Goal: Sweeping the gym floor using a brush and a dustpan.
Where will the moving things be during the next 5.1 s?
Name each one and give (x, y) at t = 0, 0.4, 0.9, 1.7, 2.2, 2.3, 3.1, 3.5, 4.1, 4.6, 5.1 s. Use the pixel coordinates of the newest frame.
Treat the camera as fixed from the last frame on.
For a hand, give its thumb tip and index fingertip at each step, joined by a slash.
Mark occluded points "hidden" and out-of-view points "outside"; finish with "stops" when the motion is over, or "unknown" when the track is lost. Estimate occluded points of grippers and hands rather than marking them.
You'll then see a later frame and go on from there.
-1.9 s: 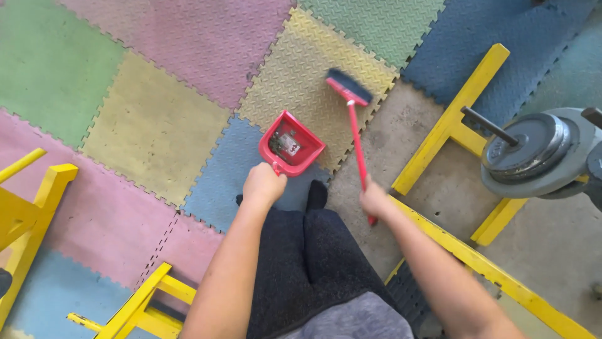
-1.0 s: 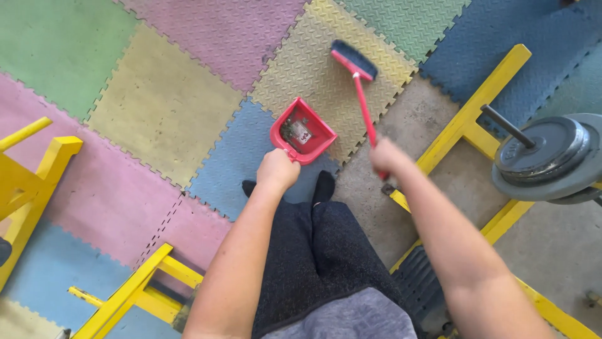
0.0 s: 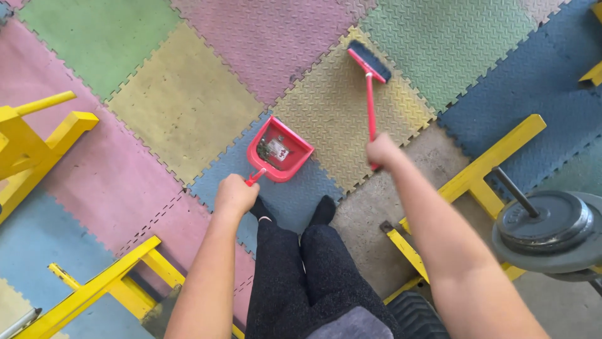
red long-handled dustpan: (278, 151) (275, 157) (273, 169) (227, 192) (189, 150) (188, 142) (207, 62) (204, 62) (199, 69) (179, 84) (84, 140)
red broom with dark bristles: (371, 101) (310, 179) (408, 167) (251, 227) (230, 150) (233, 135) outside (254, 85) (295, 5) (233, 80) (231, 72)
left hand: (255, 184)/(248, 188) (259, 183)/(248, 184) (237, 199)/(231, 196) (193, 208)/(192, 215) (153, 185)/(159, 188) (156, 176)/(162, 180) (188, 97)/(182, 104) (188, 94)/(180, 102) (188, 95)/(177, 108) (168, 129)/(162, 145) (82, 181)/(80, 192)
right hand: (370, 146)/(368, 144) (339, 233)/(339, 212) (409, 216)/(408, 204) (271, 284)/(275, 266) (249, 218)/(251, 198) (255, 200)/(256, 184) (337, 40)/(336, 41) (275, 136)/(273, 132) (308, 47)/(305, 42) (278, 106)/(282, 109) (252, 96)/(252, 97)

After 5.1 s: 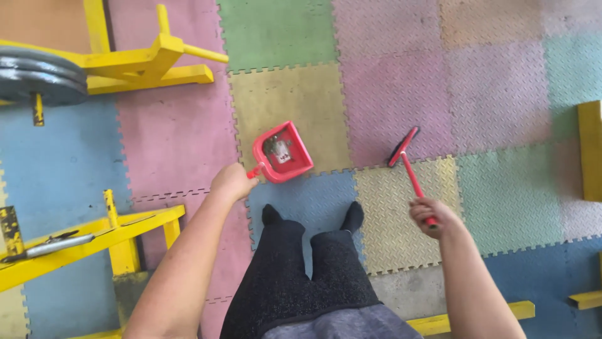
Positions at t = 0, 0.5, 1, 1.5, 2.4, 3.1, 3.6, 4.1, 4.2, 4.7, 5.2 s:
red long-handled dustpan: (282, 153) (239, 150) (230, 146) (225, 151) (220, 78) (208, 80) (201, 81) (207, 120) (204, 136) (207, 192) (205, 203)
red broom with dark bristles: (410, 172) (271, 183) (337, 163) (270, 173) (310, 87) (315, 27) (254, 98) (321, 116) (343, 118) (284, 176) (290, 185)
left hand: (258, 183)/(246, 187) (229, 169)/(229, 166) (229, 165)/(230, 163) (216, 172)/(210, 173) (209, 101)/(200, 107) (198, 105)/(195, 108) (198, 109)/(198, 115) (193, 166)/(182, 172) (188, 180)/(178, 186) (196, 214)/(193, 211) (195, 229)/(192, 224)
right hand: (414, 200)/(414, 201) (286, 230)/(294, 231) (336, 198)/(340, 203) (300, 206)/(304, 212) (317, 152)/(315, 145) (345, 61)/(352, 63) (294, 145)/(299, 148) (371, 144)/(379, 146) (380, 149)/(387, 151) (303, 226)/(302, 227) (336, 213)/(343, 215)

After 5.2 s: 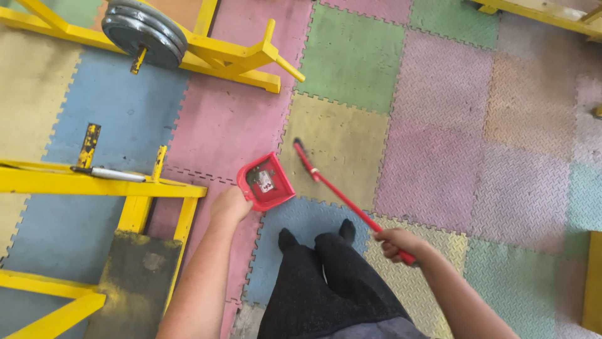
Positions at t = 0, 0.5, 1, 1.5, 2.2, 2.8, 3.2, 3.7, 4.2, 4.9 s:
red long-handled dustpan: (265, 183) (324, 206) (351, 217) (334, 226) (297, 243) (308, 235) (371, 225) (443, 214) (477, 196) (469, 192)
red broom with dark bristles: (340, 196) (431, 205) (462, 218) (361, 248) (361, 237) (355, 261) (426, 264) (517, 251) (563, 240) (500, 235)
left hand: (250, 201)/(245, 197) (300, 231)/(290, 234) (333, 241)/(320, 240) (315, 240)/(302, 242) (283, 258)/(277, 256) (271, 263)/(258, 270) (329, 251)/(314, 254) (408, 227)/(392, 224) (449, 205)/(434, 200) (456, 195)/(442, 190)
right hand: (375, 235)/(382, 239) (444, 237)/(449, 242) (457, 247)/(462, 250) (375, 286)/(379, 293) (357, 278)/(358, 279) (388, 311)/(397, 318) (436, 301)/(436, 309) (522, 290)/(517, 294) (545, 263)/(547, 264) (521, 289)/(525, 296)

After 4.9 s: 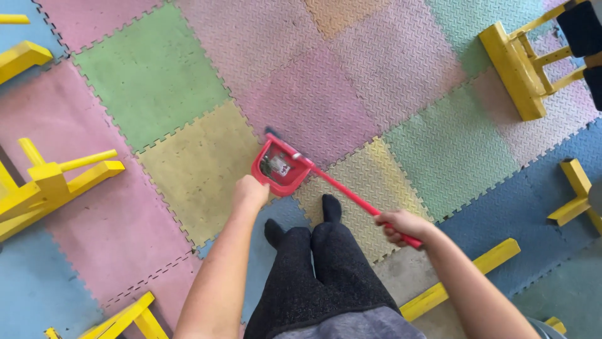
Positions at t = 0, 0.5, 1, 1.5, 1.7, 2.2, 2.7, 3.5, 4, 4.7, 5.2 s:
red long-handled dustpan: (280, 167) (272, 170) (251, 182) (230, 189) (224, 194) (226, 175) (252, 120) (244, 111) (228, 127) (219, 134) (216, 137)
red broom with dark bristles: (332, 182) (323, 179) (338, 177) (294, 199) (257, 211) (302, 164) (368, 95) (284, 132) (340, 98) (280, 156) (286, 149)
left hand: (269, 184)/(257, 187) (260, 187)/(253, 188) (213, 206)/(202, 208) (214, 209)/(210, 206) (208, 209)/(201, 207) (204, 199)/(192, 203) (226, 152)/(215, 159) (230, 138)/(219, 145) (226, 144)/(221, 145) (224, 151)/(219, 154) (213, 155)/(208, 157)
right hand: (376, 218)/(381, 222) (325, 224)/(326, 232) (370, 225)/(374, 231) (291, 244)/(293, 247) (272, 246)/(276, 252) (338, 192)/(330, 196) (402, 119)/(403, 128) (301, 167)/(305, 174) (364, 124)/(368, 132) (310, 192)/(313, 198) (320, 176)/(327, 188)

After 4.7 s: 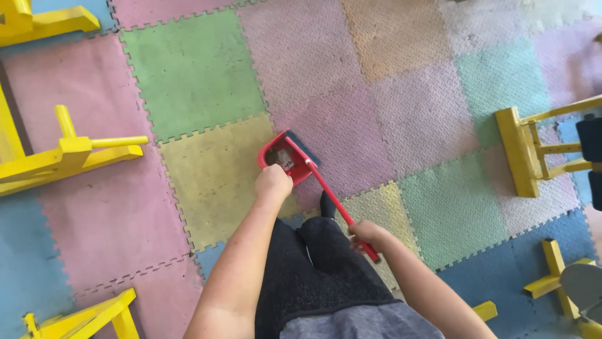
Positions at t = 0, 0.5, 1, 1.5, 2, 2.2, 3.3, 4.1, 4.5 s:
red long-handled dustpan: (286, 159) (282, 161) (283, 122) (293, 82) (282, 82) (273, 83) (259, 87) (280, 11) (274, 9)
red broom with dark bristles: (326, 188) (335, 184) (372, 122) (419, 89) (307, 127) (330, 110) (312, 95) (410, 23) (305, 66)
left hand: (288, 177)/(280, 177) (276, 178)/(267, 177) (269, 139)/(255, 145) (279, 96)/(265, 102) (268, 94)/(258, 97) (263, 97)/(254, 98) (222, 99)/(209, 104) (260, 23)/(246, 30) (260, 18)/(246, 26)
right hand: (349, 230)/(351, 236) (364, 218)/(367, 230) (393, 157)/(391, 168) (417, 114)/(418, 116) (319, 164)/(320, 171) (366, 139)/(373, 147) (341, 126)/(345, 135) (409, 48)/(412, 48) (317, 101)/(320, 107)

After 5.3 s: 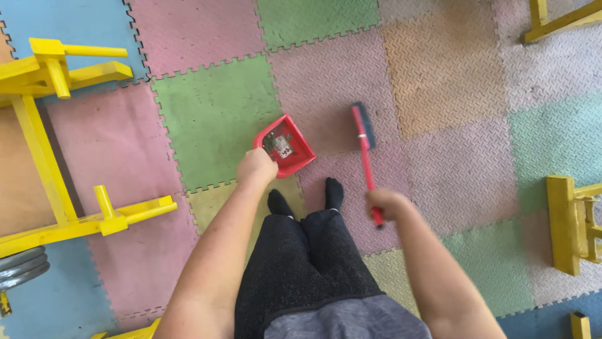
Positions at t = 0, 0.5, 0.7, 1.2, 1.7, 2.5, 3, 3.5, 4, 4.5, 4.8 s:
red long-handled dustpan: (284, 147) (264, 156) (262, 149) (287, 94) (300, 68) (283, 73) (282, 75) (274, 76) (280, 86) stops
red broom with dark bristles: (366, 160) (318, 182) (328, 176) (391, 96) (410, 59) (418, 35) (326, 109) (386, 23) (317, 104) (352, 12) (325, 70)
left hand: (270, 164)/(264, 161) (249, 169)/(241, 168) (243, 165)/(234, 164) (271, 116)/(254, 120) (285, 94)/(269, 99) (262, 107)/(253, 116) (269, 92)/(261, 99) (265, 102)/(255, 111) (262, 105)/(257, 111) (269, 108)/(265, 113) (272, 114)/(269, 120)
right hand: (366, 207)/(366, 201) (349, 224)/(355, 232) (361, 219)/(362, 228) (417, 125)/(410, 131) (410, 103)/(411, 99) (450, 58)/(454, 65) (360, 144)/(359, 146) (423, 43)/(428, 50) (358, 134)/(361, 139) (386, 34)/(395, 43) (363, 113)/(367, 112)

